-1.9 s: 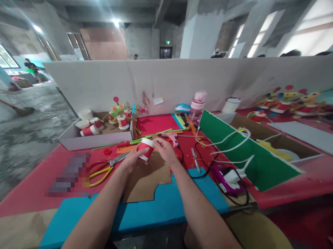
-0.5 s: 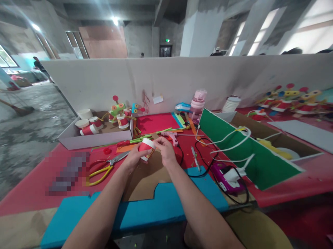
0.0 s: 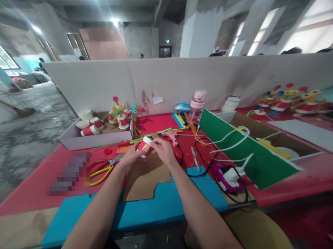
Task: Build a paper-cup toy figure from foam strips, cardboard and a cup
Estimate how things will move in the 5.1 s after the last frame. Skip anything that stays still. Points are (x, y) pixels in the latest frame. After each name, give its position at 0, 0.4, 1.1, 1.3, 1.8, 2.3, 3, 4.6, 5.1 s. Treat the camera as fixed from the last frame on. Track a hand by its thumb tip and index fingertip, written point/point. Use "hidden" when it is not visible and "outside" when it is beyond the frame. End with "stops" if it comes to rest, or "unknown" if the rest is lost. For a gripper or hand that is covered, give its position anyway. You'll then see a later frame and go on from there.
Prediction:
red and white paper cup: (145, 147) (146, 145) (140, 146) (142, 144) (153, 142) (153, 144) (153, 142) (150, 140) (148, 140)
left hand: (149, 150)/(147, 143) (146, 146)/(148, 144) (135, 137)/(142, 142) (141, 141)/(139, 136) (144, 145)/(144, 139) (145, 146)/(147, 147) (145, 144)/(145, 144) (142, 144)/(142, 144) unknown
right hand: (151, 142)/(149, 144) (159, 135)/(152, 139) (151, 142)/(147, 145) (148, 145)/(147, 149) (150, 142)/(148, 141) (149, 144)/(149, 147) (148, 143)/(149, 145) (146, 145)/(144, 143) (146, 147)/(142, 143)

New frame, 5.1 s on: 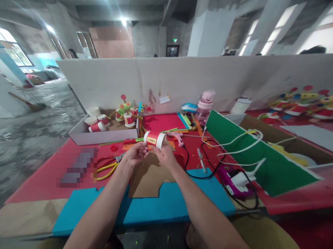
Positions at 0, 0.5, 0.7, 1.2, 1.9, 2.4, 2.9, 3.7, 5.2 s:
red and white paper cup: (155, 139) (159, 138) (156, 139) (156, 141) (159, 140) (155, 144) (156, 142) (165, 136) (135, 133)
right hand: (153, 146)/(149, 141) (158, 139)/(154, 138) (153, 143)/(151, 142) (152, 146)/(150, 144) (156, 142)/(156, 144) (154, 145)/(153, 145) (154, 144)/(153, 144) (160, 140)/(161, 142) (158, 145)/(155, 142)

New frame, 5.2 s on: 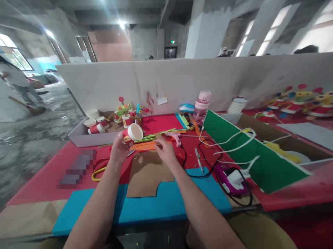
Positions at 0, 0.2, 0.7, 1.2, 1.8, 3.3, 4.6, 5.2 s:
red and white paper cup: (132, 134) (130, 136) (129, 155) (129, 156) (102, 147) (147, 172) (147, 165) (146, 162)
brown cardboard sheet: (149, 173) (149, 173) (147, 173) (144, 167) (148, 143) (154, 162) (153, 152) (153, 152)
left hand: (122, 133)/(125, 133) (119, 136)/(124, 135) (124, 149)/(128, 152) (124, 154)/(127, 152) (86, 147)/(93, 144) (147, 178)/(146, 162) (135, 160)/(135, 151) (146, 138)/(148, 136)
right hand: (155, 145)/(153, 142) (153, 156)/(157, 149) (163, 156)/(162, 153) (163, 154)/(166, 150) (158, 136)/(152, 131) (158, 147)/(158, 141) (143, 172)/(145, 156) (143, 170)/(146, 155)

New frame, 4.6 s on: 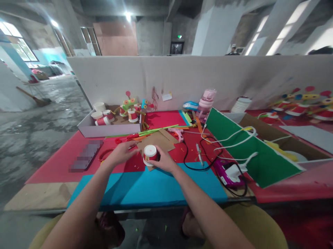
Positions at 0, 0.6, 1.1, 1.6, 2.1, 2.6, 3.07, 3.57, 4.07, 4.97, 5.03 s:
red and white paper cup: (151, 156) (151, 154) (151, 153) (151, 154) (151, 154) (151, 154) (151, 153) (150, 153) (152, 154) (163, 154) (162, 154)
short lime-green foam strip: hidden (155, 130) (154, 137) stops
left hand: (140, 150)/(140, 143) (150, 132)/(152, 130) (143, 126)/(145, 127) (133, 137)/(137, 135) (129, 136)/(131, 137) (130, 136)/(132, 131) (130, 142)/(129, 144) (112, 133)/(116, 134) (115, 136)/(118, 136) (153, 161)/(155, 140) (155, 162)/(158, 142)
right hand: (148, 162)/(150, 148) (147, 160)/(150, 147) (148, 160)/(151, 146) (148, 160)/(150, 146) (148, 160)/(150, 146) (148, 160)/(150, 147) (148, 160)/(150, 147) (148, 160)/(150, 147) (148, 160)/(150, 147) (196, 148)/(198, 146) (197, 150)/(198, 147)

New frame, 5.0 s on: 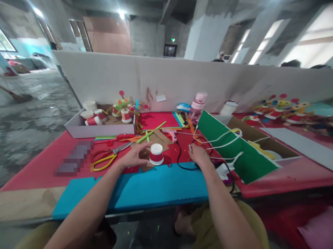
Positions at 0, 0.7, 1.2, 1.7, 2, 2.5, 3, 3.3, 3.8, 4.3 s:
red and white paper cup: (157, 154) (142, 150) (147, 156) stops
white pen: (191, 149) (181, 154) (180, 150) (167, 161) (158, 171) (154, 172) (154, 173) (156, 173) (162, 170) (166, 167)
left hand: (150, 162)/(153, 143) (142, 153)/(142, 139) (149, 163)/(152, 146) (146, 154)/(151, 147) stops
right hand: (190, 150)/(191, 148) (178, 148)/(171, 139) (171, 145)/(165, 144) (156, 158)/(159, 160) (148, 169)/(149, 169) (147, 170)/(149, 173) (148, 170)/(150, 174) (149, 170)/(152, 174) (154, 168)/(158, 172) (157, 165)/(161, 169)

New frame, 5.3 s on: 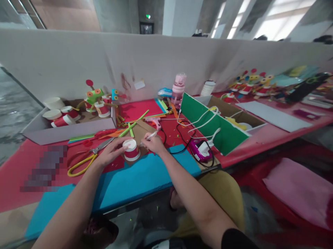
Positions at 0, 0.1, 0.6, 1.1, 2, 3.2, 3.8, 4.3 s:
white pen: (151, 136) (150, 137) (153, 139) (152, 149) (160, 141) (125, 128) (116, 137) (122, 127)
left hand: (128, 147)/(132, 138) (128, 148)/(132, 138) (128, 147)/(132, 138) (128, 148)/(132, 139) (127, 148)/(132, 139) (124, 132)/(128, 130) (118, 132)/(118, 136) (128, 125)/(124, 127)
right hand: (143, 140)/(145, 142) (142, 140)/(144, 143) (145, 142)/(147, 145) (145, 149)/(147, 153) (150, 138)/(151, 141) (130, 143)/(131, 125) (127, 144)/(129, 142) (129, 143)/(133, 141)

